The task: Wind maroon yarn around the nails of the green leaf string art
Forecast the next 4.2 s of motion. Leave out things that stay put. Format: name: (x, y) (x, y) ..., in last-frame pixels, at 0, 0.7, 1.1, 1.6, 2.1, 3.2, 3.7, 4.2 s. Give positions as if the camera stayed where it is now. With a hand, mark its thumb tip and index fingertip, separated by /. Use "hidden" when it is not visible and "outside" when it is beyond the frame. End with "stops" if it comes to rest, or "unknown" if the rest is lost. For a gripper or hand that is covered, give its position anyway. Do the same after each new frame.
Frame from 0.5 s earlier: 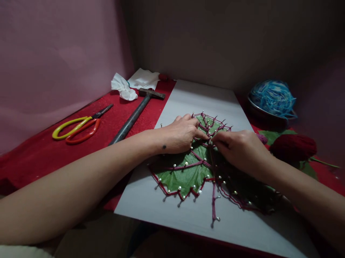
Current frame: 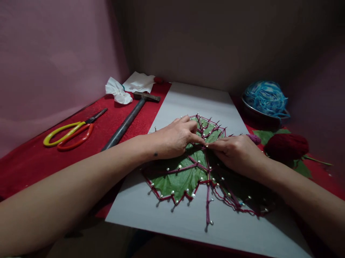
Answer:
small ball of maroon yarn: (254, 139) (254, 139) (256, 139) (258, 139) hidden (259, 130) stops
maroon yarn strand: (207, 146) (213, 140) (228, 129) (246, 122) (241, 135) (213, 139) (210, 143) (205, 147)
left hand: (185, 140)/(206, 145) (211, 142)/(205, 146) (213, 138)/(204, 146) (211, 138)/(202, 146) (212, 138)/(202, 146) (214, 139)/(206, 146) (205, 134)/(212, 138) (198, 132)/(205, 134)
right hand: (215, 147)/(206, 150) (218, 146)/(209, 148) (243, 137)/(233, 130) (256, 110)/(245, 109) (247, 136)/(242, 130) (216, 148)/(213, 143) (214, 150)/(210, 156) (214, 152)/(208, 155)

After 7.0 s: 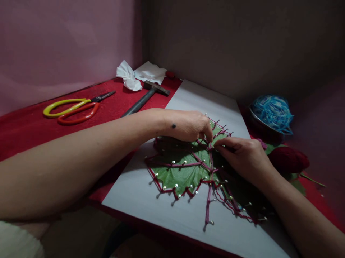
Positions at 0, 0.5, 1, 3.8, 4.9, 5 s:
maroon yarn strand: (213, 145) (214, 145) (213, 148) (207, 141) (210, 151) (211, 151)
left hand: (199, 137)/(212, 147) (200, 142)/(207, 150) (194, 138)/(211, 150) (196, 131)/(207, 139) (194, 141)/(201, 150) (200, 144)/(205, 150)
right hand: (219, 147)/(213, 149) (219, 146)/(213, 148) (221, 150)/(215, 151) (213, 149)/(211, 152) (217, 159)/(209, 159) (219, 158)/(211, 161)

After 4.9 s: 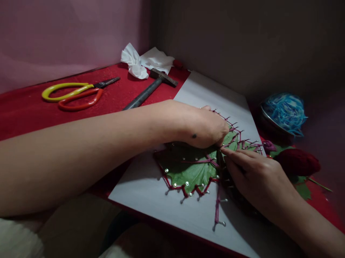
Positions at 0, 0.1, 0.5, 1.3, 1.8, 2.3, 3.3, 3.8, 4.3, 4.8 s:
maroon yarn strand: (221, 148) (222, 148) (222, 151) (224, 141) (213, 130) (217, 135) (218, 116) (203, 113) (201, 115) (201, 120)
left hand: (205, 137)/(211, 146) (211, 140)/(216, 147) (209, 133)/(219, 140) (215, 145)/(213, 150) (206, 134)/(205, 138) (210, 135)/(208, 140) (204, 129)/(198, 135) (194, 123)/(189, 126) (193, 122)/(188, 123) (194, 120)/(194, 119)
right hand: (229, 157)/(219, 156) (230, 156)/(220, 159) (234, 158)/(222, 159) (234, 146)/(222, 147) (221, 132)/(214, 133) (228, 146)/(215, 148) (223, 119)/(217, 121) (210, 115)/(203, 114) (211, 121)/(200, 120) (211, 131)/(202, 131)

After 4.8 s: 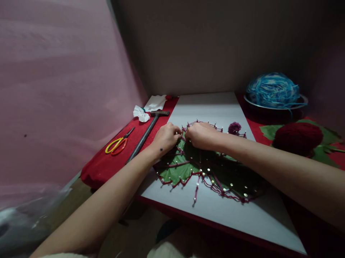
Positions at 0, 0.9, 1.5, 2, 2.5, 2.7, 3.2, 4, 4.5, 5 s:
maroon yarn strand: (184, 133) (183, 131) (185, 135) (186, 134) (188, 134) (189, 134) (191, 135) (194, 141) (189, 138) (191, 136)
left hand: (179, 135)/(181, 134) (181, 136)/(182, 138) (179, 133)/(181, 134) (179, 135)/(182, 137) (181, 135)/(183, 137) (181, 136)/(183, 139) (185, 139)/(185, 142) (189, 141)/(189, 144) stops
right hand: (192, 139)/(188, 140) (187, 134)/(184, 136) (193, 139)/(188, 142) (195, 139)/(191, 142) (194, 141)/(190, 143) (194, 140)/(190, 143) (199, 141)/(193, 144) (200, 146)/(196, 148) (193, 141)/(190, 142) (193, 139)/(191, 140)

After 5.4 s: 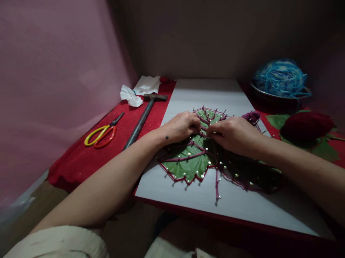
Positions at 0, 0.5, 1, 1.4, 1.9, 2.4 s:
right hand: (212, 134)/(207, 138) (217, 130)/(207, 134) (214, 133)/(205, 135) (208, 131)/(209, 135) (209, 132)/(206, 135) (208, 128)/(207, 130)

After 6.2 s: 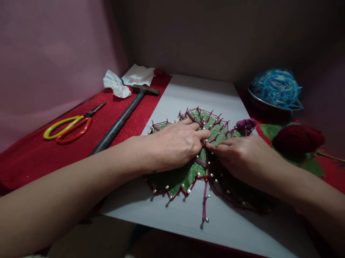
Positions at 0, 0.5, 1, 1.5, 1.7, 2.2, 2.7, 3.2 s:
maroon yarn strand: (206, 144) (208, 148) (211, 157) (206, 167) (201, 158) (210, 164) stops
left hand: (196, 149)/(193, 153) (194, 150)/(197, 151) (194, 153)/(196, 153) (195, 152)/(196, 153) (196, 151)/(195, 153) (194, 148)/(200, 149) (194, 146)/(203, 151) (202, 163)/(204, 171)
right hand: (218, 151)/(214, 156) (220, 151)/(213, 156) (221, 159)/(214, 164) (216, 169)/(217, 182) (209, 159)/(211, 169) (222, 167)/(214, 167) (222, 172)/(211, 167) (223, 175)/(209, 168)

